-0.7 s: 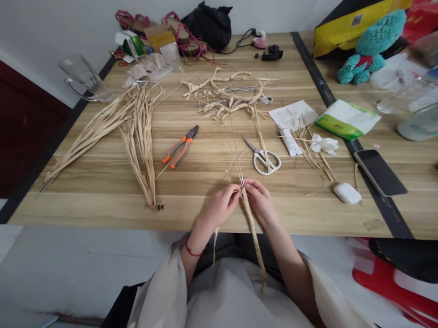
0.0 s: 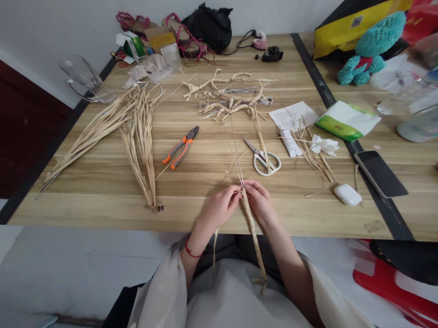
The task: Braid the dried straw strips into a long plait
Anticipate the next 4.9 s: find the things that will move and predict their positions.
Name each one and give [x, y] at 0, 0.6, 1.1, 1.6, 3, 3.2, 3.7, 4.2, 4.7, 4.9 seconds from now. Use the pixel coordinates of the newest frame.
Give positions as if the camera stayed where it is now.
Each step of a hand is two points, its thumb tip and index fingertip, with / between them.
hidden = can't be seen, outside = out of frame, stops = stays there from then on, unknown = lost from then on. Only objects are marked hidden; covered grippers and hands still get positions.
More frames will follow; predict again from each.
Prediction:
left hand: [240, 197]/[242, 192] [239, 197]/[242, 192] [240, 197]/[243, 192] [239, 197]/[242, 191] [230, 191]/[237, 186] [232, 192]/[238, 188] [233, 194]/[240, 189] stops

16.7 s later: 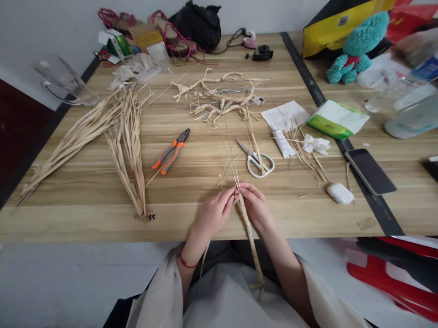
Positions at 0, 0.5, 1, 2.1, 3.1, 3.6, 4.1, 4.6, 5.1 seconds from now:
left hand: [232, 201]/[238, 191] [231, 202]/[238, 191] [232, 202]/[238, 190] [229, 200]/[232, 193] [234, 204]/[235, 201] stops

